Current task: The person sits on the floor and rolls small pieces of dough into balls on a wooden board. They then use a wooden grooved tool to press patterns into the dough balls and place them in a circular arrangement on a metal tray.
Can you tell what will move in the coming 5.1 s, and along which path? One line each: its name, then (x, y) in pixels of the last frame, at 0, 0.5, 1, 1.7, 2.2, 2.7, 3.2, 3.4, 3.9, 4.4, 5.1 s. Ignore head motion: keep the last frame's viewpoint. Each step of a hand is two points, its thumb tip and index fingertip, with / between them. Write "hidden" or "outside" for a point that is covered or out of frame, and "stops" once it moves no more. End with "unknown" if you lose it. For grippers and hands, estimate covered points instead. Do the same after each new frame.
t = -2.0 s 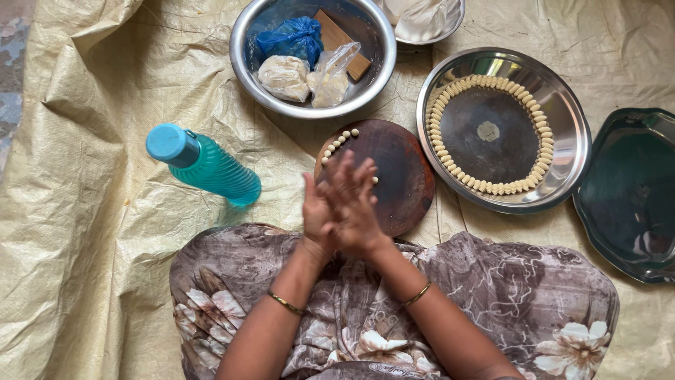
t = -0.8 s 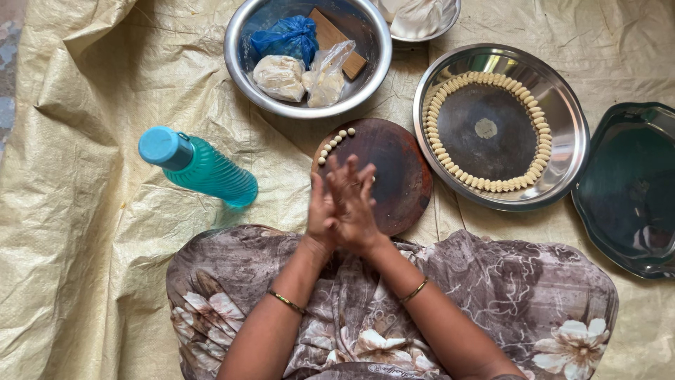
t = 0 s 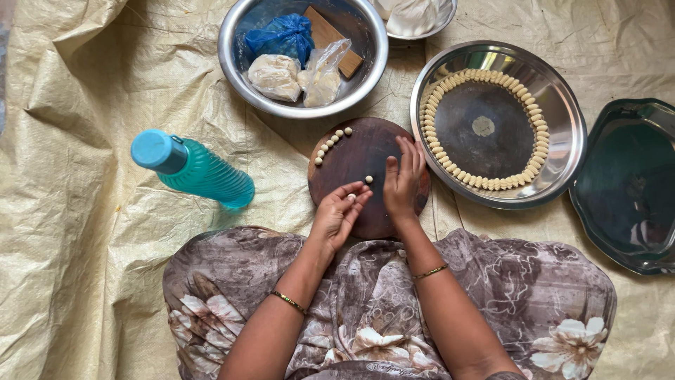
small dough ball: (351, 197) (313, 172) (319, 169) stops
small dough ball: (369, 179) (369, 179) (369, 179) (362, 180) (358, 178) (352, 182) (325, 183) (323, 178) (318, 176) (318, 177) (328, 175)
left hand: (351, 190)/(361, 185) (319, 175)/(309, 161) (321, 177)/(309, 158) (336, 178)/(335, 173) (332, 182)/(333, 178) (310, 167)/(311, 162) (296, 167)/(296, 163) (309, 173)/(306, 165) (313, 182)/(313, 168) (312, 183)/(311, 169) (308, 168)/(298, 161)
right hand: (390, 158)/(398, 139) (370, 172)/(373, 165) (374, 173)/(375, 165) (353, 180)/(364, 177) (350, 180)/(360, 177) (345, 185)/(356, 179) (324, 188)/(326, 177) (321, 185)/(327, 172) (322, 182)/(326, 168) (326, 184)/(329, 170) (335, 131)/(334, 126)

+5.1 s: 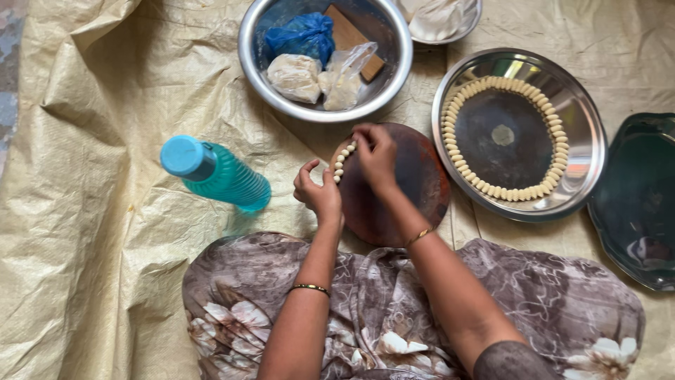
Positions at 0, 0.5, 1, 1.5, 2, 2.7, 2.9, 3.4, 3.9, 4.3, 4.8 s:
grooved wooden paddle: (353, 42) (353, 42) (353, 42) (353, 42) (353, 42) (349, 32) (356, 28) (354, 126) (433, 216) (415, 221) (390, 214)
left hand: (328, 172)/(317, 165) (331, 162)/(320, 156) (333, 163)/(317, 155) (333, 162)/(304, 155) (332, 160)/(302, 155) (332, 158)/(316, 148) (331, 161)/(325, 151) (332, 142)/(367, 131) (418, 234)/(421, 204) (411, 238)/(406, 211) (385, 240)/(384, 212)
right hand: (358, 135)/(357, 131) (358, 86)/(368, 66) (339, 96)/(335, 83) (349, 95)/(350, 87) (336, 86)/(332, 84) (364, 58)/(372, 41) (371, 38)/(377, 31) (348, 191)/(346, 161) (456, 213)/(495, 166) (445, 205)/(456, 173) (390, 290)/(385, 278)

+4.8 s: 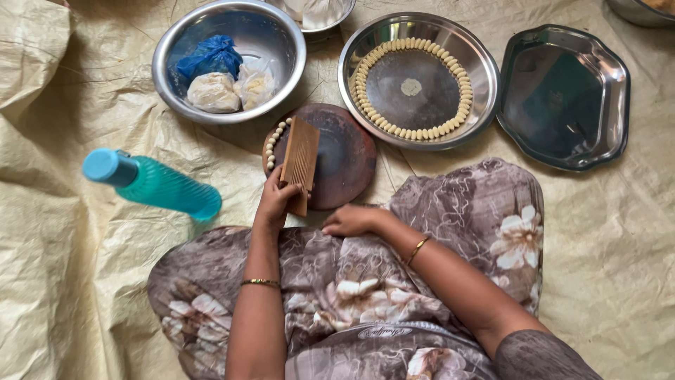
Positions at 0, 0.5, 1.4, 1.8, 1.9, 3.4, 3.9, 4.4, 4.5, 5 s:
grooved wooden paddle: (299, 165) (300, 176) (301, 162) (299, 153) (296, 153) (350, 147) (344, 143) (343, 148) (343, 147) (339, 151)
round steel tray with ring of dough shells: (419, 81) (419, 81) (418, 78) (416, 58) stops
left hand: (300, 186)/(296, 165) (301, 197)/(293, 174) (301, 185)/(295, 167) (300, 177)/(291, 160) (297, 176)/(287, 159) (338, 169)/(336, 149) (336, 169)/(332, 150) (335, 172)/(331, 152) stops
right hand: (325, 232)/(325, 227) (313, 238)/(326, 235) (416, 144)/(423, 139) (392, 140)/(398, 142) (372, 149)/(373, 156) (382, 124)/(373, 114) (356, 144)/(364, 105) (357, 135)/(365, 108) (354, 141)/(365, 108) (354, 144)/(360, 113)

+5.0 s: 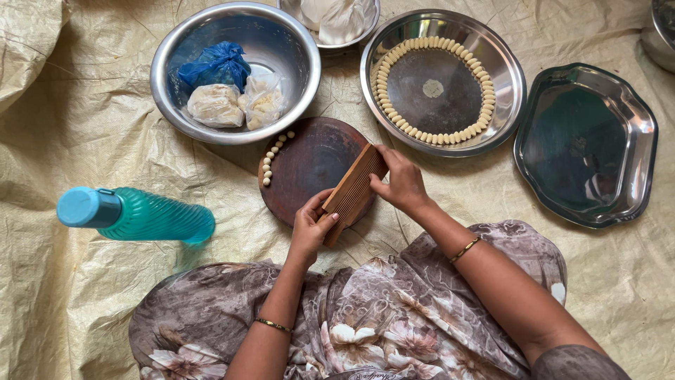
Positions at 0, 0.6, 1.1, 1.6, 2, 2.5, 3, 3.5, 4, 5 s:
grooved wooden paddle: (352, 193) (352, 192) (345, 191) (370, 208) (389, 238) (328, 202) (316, 208) (317, 219) (312, 216) (308, 205)
left hand: (340, 215)/(336, 191) (339, 215)/(335, 191) (329, 211)/(326, 187) (343, 227)/(350, 201) (359, 238)/(376, 226) (310, 212)/(298, 193) (288, 211)/(279, 200) (289, 218)/(284, 209) (291, 215)/(288, 207) (275, 192)/(257, 192)
right hand: (368, 180)/(377, 145) (364, 179)/(378, 146) (357, 188)/(367, 139) (405, 155)/(401, 139) (418, 145)/(420, 137) (387, 188)/(388, 182) (348, 274)/(349, 270) (330, 266)/(329, 267) (329, 285)/(315, 271) (316, 232)/(312, 228)

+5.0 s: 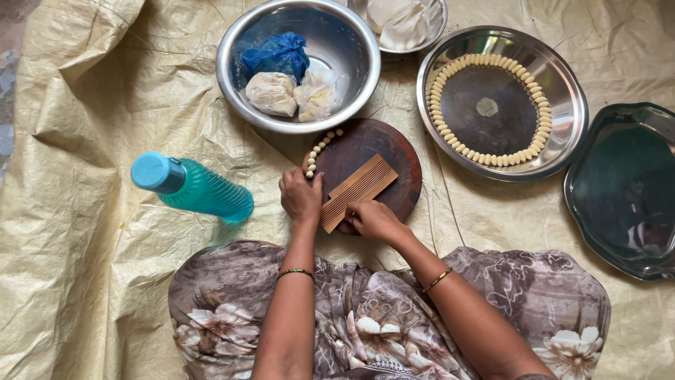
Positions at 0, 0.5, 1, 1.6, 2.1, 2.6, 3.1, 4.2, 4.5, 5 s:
small dough ball: (309, 174) (328, 192) hidden hidden hidden hidden hidden hidden hidden hidden
left hand: (320, 176)/(302, 174) (319, 168)/(333, 155) (339, 179)/(376, 163) (346, 185)/(384, 170) (319, 185)/(362, 148) (308, 206)/(326, 151) (314, 180)/(368, 152) (315, 188)/(366, 158) (355, 200)/(374, 165) (319, 186)/(360, 163)
right hand: (354, 220)/(350, 216) (370, 161)/(374, 137) (353, 194)/(348, 153) (352, 200)/(350, 155) (343, 218)/(340, 167) (335, 244)/(322, 199) (317, 266)/(296, 217) (316, 259)/(300, 212) (339, 226)/(331, 175) (336, 230)/(327, 183)

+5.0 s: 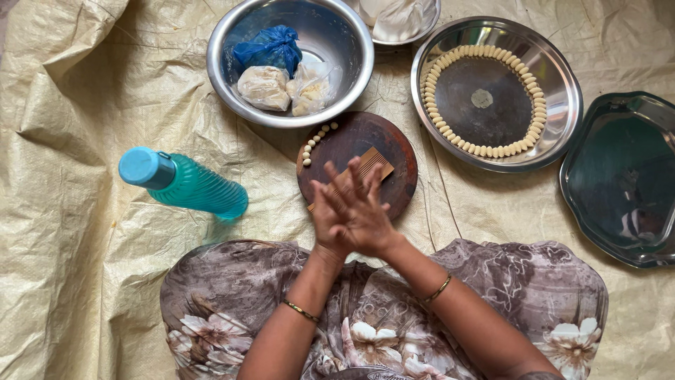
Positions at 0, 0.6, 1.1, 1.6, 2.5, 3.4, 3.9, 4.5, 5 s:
left hand: (313, 188)/(354, 163) (322, 195)/(364, 164) (299, 177)/(358, 159) (313, 186)/(358, 157) (322, 188)/(370, 173) (318, 226)/(347, 174) (335, 228)/(354, 171) (318, 229)/(342, 169) (349, 198)/(387, 168)
right hand: (329, 232)/(319, 185) (322, 235)/(312, 181) (378, 172)/(386, 124) (320, 187)/(341, 150) (347, 209)/(339, 164) (313, 267)/(299, 214) (332, 240)/(320, 186) (335, 240)/(323, 188) (344, 227)/(335, 174)

